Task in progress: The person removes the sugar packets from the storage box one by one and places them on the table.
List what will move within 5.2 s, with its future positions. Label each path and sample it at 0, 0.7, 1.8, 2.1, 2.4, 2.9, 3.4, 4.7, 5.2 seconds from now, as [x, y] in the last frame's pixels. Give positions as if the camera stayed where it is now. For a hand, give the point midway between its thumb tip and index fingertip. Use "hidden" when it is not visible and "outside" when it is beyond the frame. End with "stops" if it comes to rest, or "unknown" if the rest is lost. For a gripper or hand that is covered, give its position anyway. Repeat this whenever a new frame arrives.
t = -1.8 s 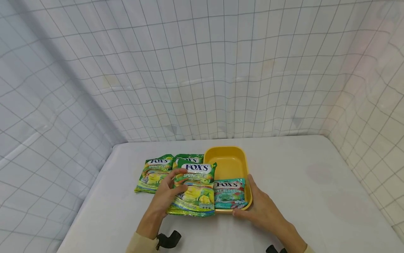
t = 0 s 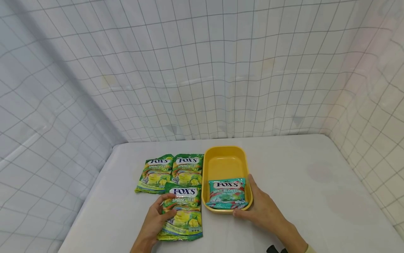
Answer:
left hand: [170, 201] [172, 201] [167, 189] [173, 185] [179, 181] [195, 176] [205, 174] [213, 177] [214, 177]

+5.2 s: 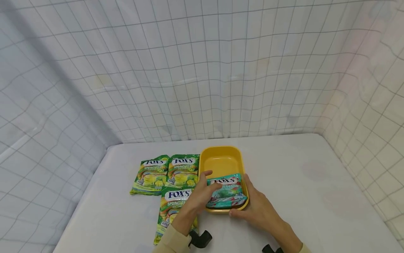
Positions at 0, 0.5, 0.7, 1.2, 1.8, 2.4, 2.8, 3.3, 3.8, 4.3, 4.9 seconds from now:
teal Fox's Mint Blossom candy packet: [224, 192] [225, 190] [226, 189] [225, 189] [226, 187] [221, 182] [218, 181] [210, 182] [199, 180] [187, 182] [165, 189]
left hand: [210, 177] [209, 177] [210, 177] [213, 177] [215, 178] [208, 175] [204, 173] [196, 175] [185, 173] [174, 176] [153, 183]

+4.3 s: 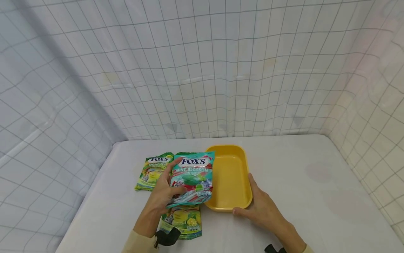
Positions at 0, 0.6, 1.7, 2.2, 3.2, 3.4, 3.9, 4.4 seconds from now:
teal Fox's Mint Blossom candy packet: [191, 179] [170, 185] [138, 201] [136, 208] [142, 211] stops
left hand: [178, 173] [157, 180] [127, 193] [125, 200] [132, 204] [133, 203] stops

